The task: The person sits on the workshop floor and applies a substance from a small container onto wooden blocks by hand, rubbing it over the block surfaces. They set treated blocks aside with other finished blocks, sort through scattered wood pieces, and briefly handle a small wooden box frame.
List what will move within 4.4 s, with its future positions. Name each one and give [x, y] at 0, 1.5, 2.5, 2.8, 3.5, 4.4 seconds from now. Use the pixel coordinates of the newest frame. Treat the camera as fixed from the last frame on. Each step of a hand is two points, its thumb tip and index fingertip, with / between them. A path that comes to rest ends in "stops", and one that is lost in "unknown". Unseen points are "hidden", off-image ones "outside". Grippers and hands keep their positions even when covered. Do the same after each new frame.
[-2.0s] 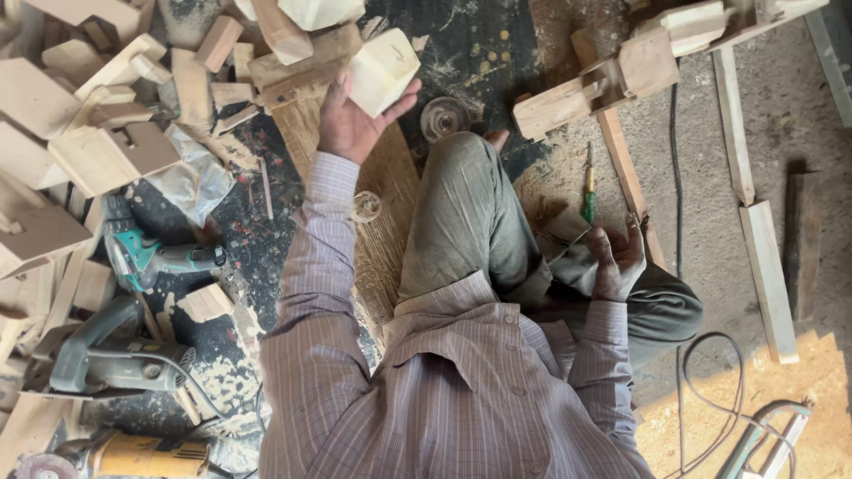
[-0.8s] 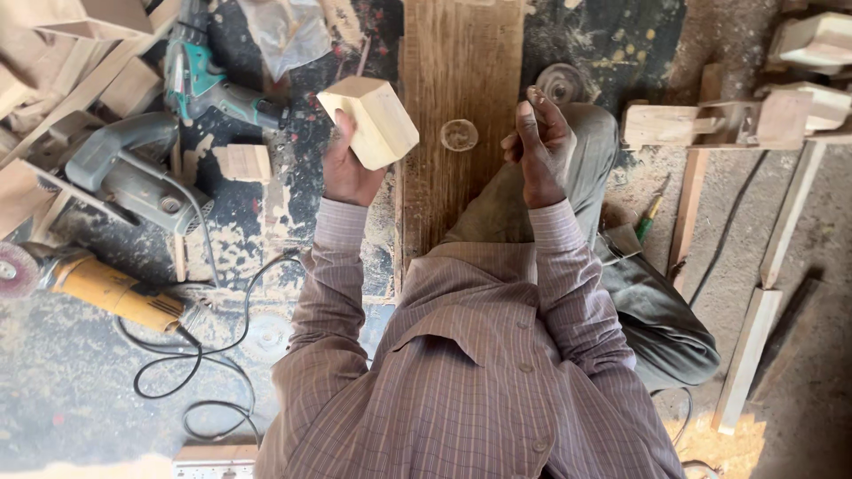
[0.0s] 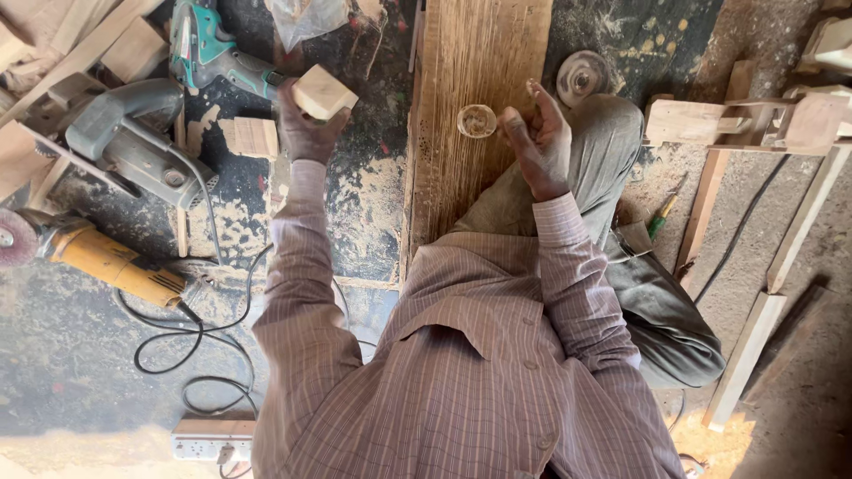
pale chamfered wooden block: [324, 93] [331, 110] stops
small clear glass of glue: [477, 122] [523, 159] [526, 168] [519, 169] [531, 163] [523, 151]
left hand: [351, 106]/[299, 74] [508, 101]/[555, 127] [521, 108]/[554, 129] [516, 110]/[544, 131] [530, 99]/[560, 125] [512, 93]/[536, 111]
right hand: [511, 114]/[530, 82] [525, 196]/[565, 174] [508, 204]/[541, 185] [492, 204]/[523, 193] [475, 213]/[529, 179] [471, 211]/[520, 144]

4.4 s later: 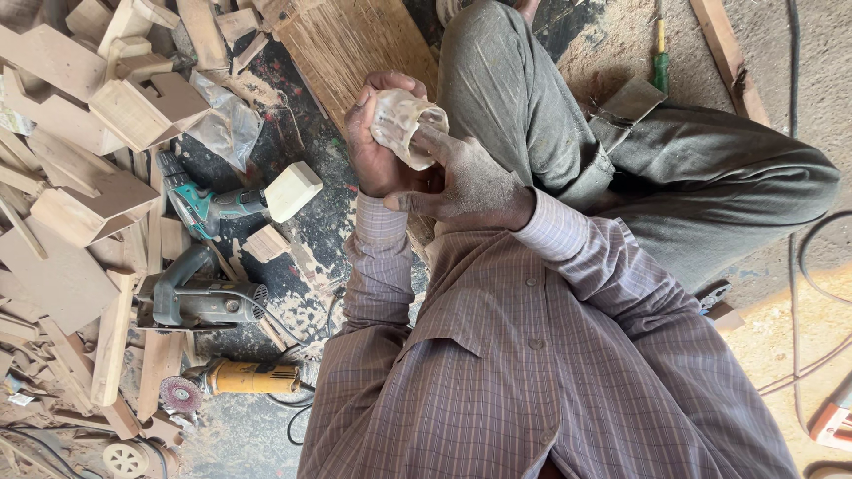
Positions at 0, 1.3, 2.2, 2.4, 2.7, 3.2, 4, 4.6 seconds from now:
pale chamfered wooden block: [292, 192] [292, 192] [331, 165] [390, 159] [430, 148] [450, 141] [491, 137] [502, 127]
small clear glass of glue: [407, 128] [385, 117] stops
left hand: [360, 92]/[397, 85] [406, 112]/[375, 95] [367, 163]/[324, 156] [427, 159]/[400, 161] [474, 165]/[390, 119] [398, 117]/[421, 43] [437, 91]/[477, 32] [444, 94]/[485, 39]
right hand: [391, 211]/[394, 127] [508, 142]/[468, 92] [458, 173]/[456, 81] [446, 198]/[478, 56] [484, 197]/[554, 42] [490, 209]/[592, 67] [507, 244]/[499, 149] [518, 232]/[514, 130]

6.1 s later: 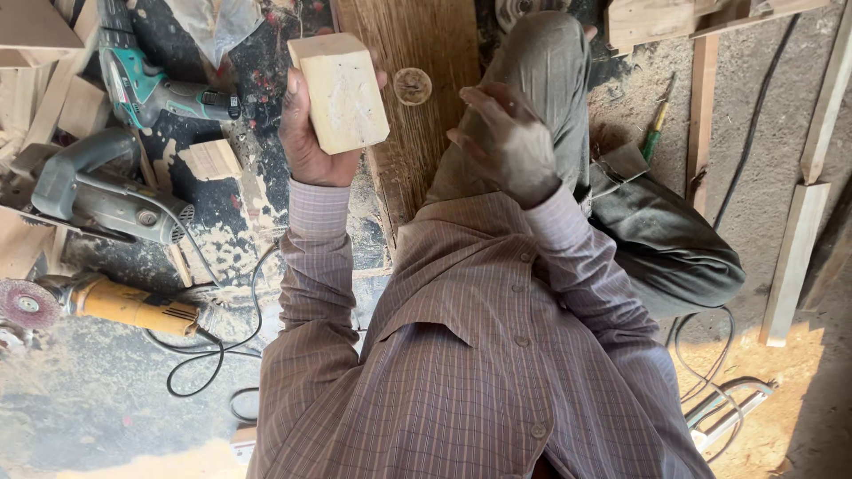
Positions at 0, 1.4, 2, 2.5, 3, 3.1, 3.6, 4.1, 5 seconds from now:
pale chamfered wooden block: [339, 93] [310, 115] [316, 117] [330, 116] [378, 107] [381, 105] [402, 109] [415, 111] [422, 107]
left hand: [289, 80]/[327, 31] [270, 108]/[291, 70] [278, 109]/[296, 72] [296, 108]/[312, 70] [337, 90]/[367, 58] [340, 89]/[371, 53] [364, 85]/[397, 51] [380, 81]/[409, 51] [389, 81]/[416, 47]
right hand: [454, 135]/[470, 88] [428, 119]/[442, 93] [433, 118]/[432, 88] [425, 108]/[423, 67] [437, 174]/[413, 96] [433, 182]/[409, 103] [434, 190]/[405, 114] [451, 157]/[418, 106] [460, 136]/[458, 87]

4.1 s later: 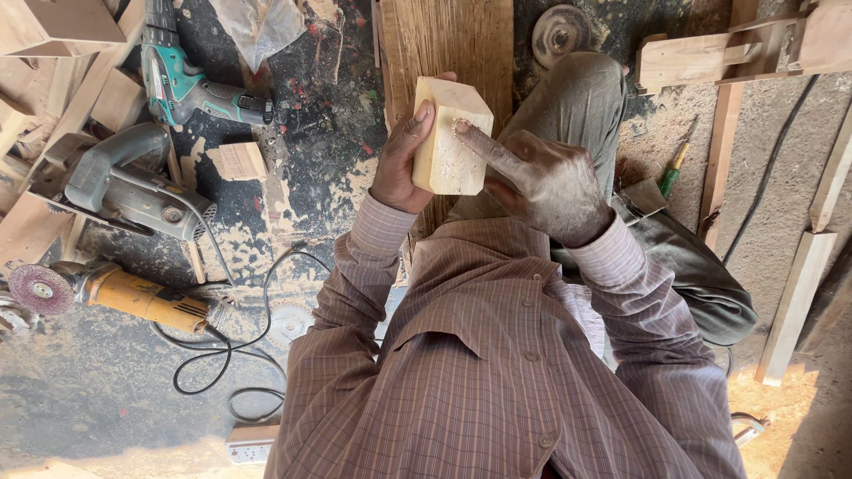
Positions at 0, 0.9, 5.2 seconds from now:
pale chamfered wooden block: [451, 136] [458, 132] [653, 88]
left hand: [422, 106]/[451, 77] [431, 106]/[458, 74] [658, 108]/[619, 96]
right hand: [482, 182]/[459, 134] [492, 163]/[499, 119] [649, 104]/[667, 52]

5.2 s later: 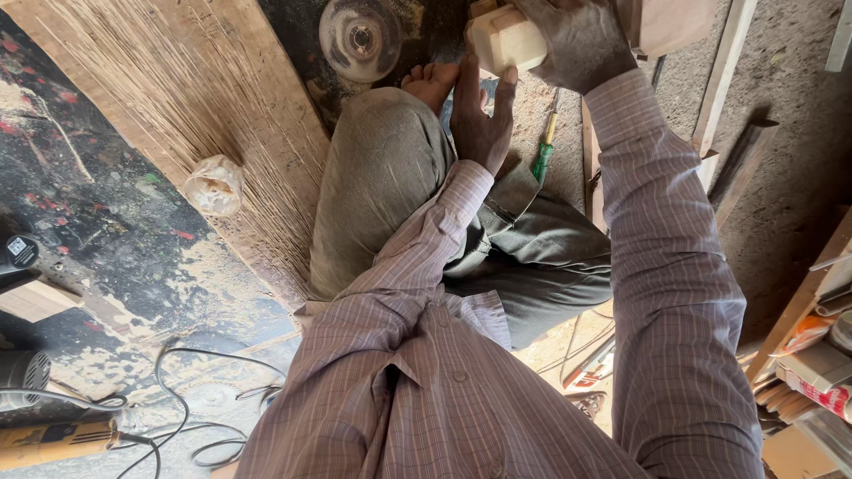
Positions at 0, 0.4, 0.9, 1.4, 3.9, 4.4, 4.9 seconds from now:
pale chamfered wooden block: [509, 41] [513, 49] [511, 53] [515, 60] hidden hidden [498, 59]
left hand: [515, 77]/[475, 52] [519, 86]/[479, 61] [517, 94]/[477, 67] [522, 98]/[479, 70] [494, 111]/[457, 71] [507, 113]/[466, 73] [508, 115]/[463, 72]
right hand: [511, 56]/outside [510, 69]/[517, 8] [518, 69]/[517, 15] [533, 66]/[516, 16] unknown

